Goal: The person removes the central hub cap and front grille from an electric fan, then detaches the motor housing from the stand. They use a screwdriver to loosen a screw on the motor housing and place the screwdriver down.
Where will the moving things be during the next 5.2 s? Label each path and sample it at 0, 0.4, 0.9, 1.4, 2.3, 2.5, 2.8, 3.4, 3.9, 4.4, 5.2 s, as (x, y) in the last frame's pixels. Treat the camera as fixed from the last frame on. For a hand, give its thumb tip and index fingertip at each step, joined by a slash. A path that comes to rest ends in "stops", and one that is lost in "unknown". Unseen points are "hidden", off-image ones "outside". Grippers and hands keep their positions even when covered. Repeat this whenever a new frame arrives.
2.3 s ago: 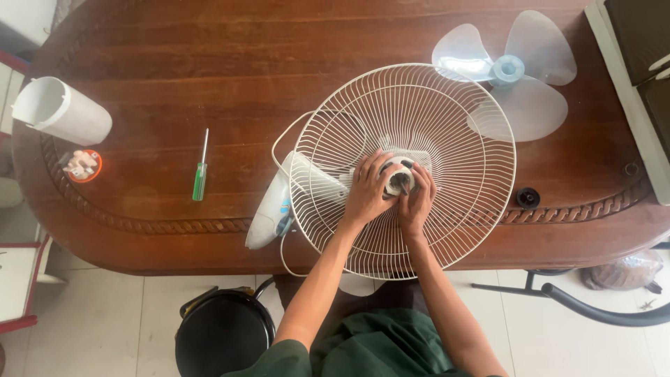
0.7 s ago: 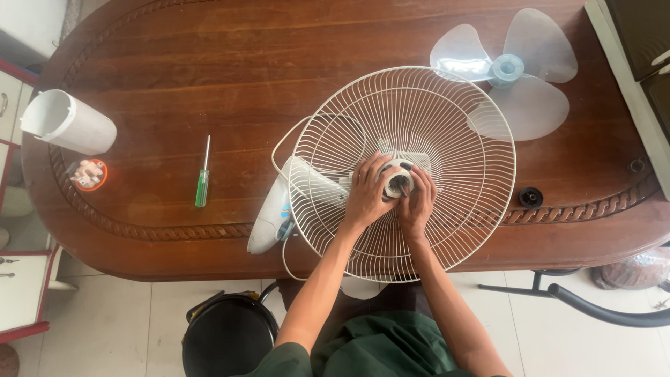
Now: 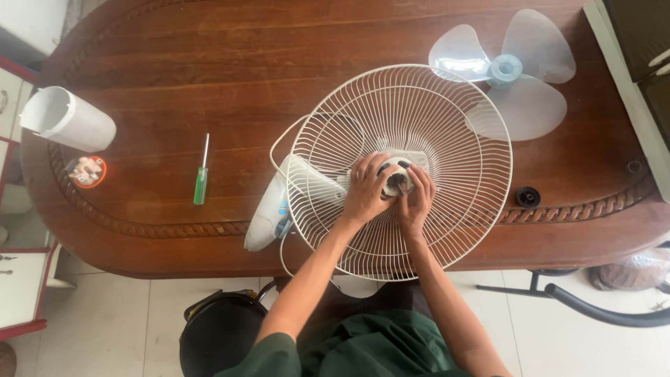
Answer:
left hand: (405, 197)/(396, 165) (399, 203)/(403, 164) (403, 200)/(397, 168) (405, 196)/(393, 166) (400, 200)/(392, 169) (401, 199)/(390, 170) (401, 196)/(387, 173) (395, 207)/(398, 167) (391, 205)/(402, 171) (398, 205)/(396, 169) (400, 201)/(396, 169)

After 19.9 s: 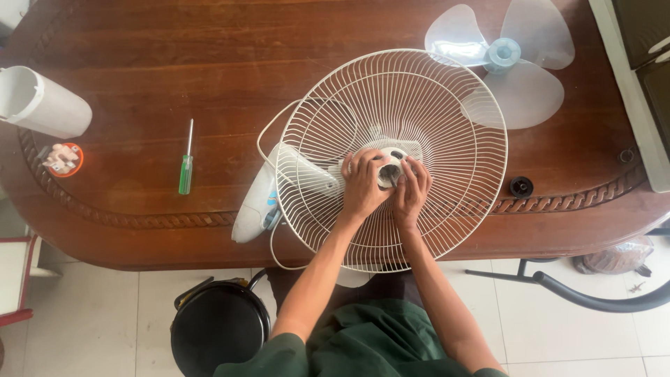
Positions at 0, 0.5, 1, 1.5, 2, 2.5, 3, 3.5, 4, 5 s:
left hand: (399, 184)/(384, 159) (398, 194)/(398, 158) (395, 187)/(390, 159) stops

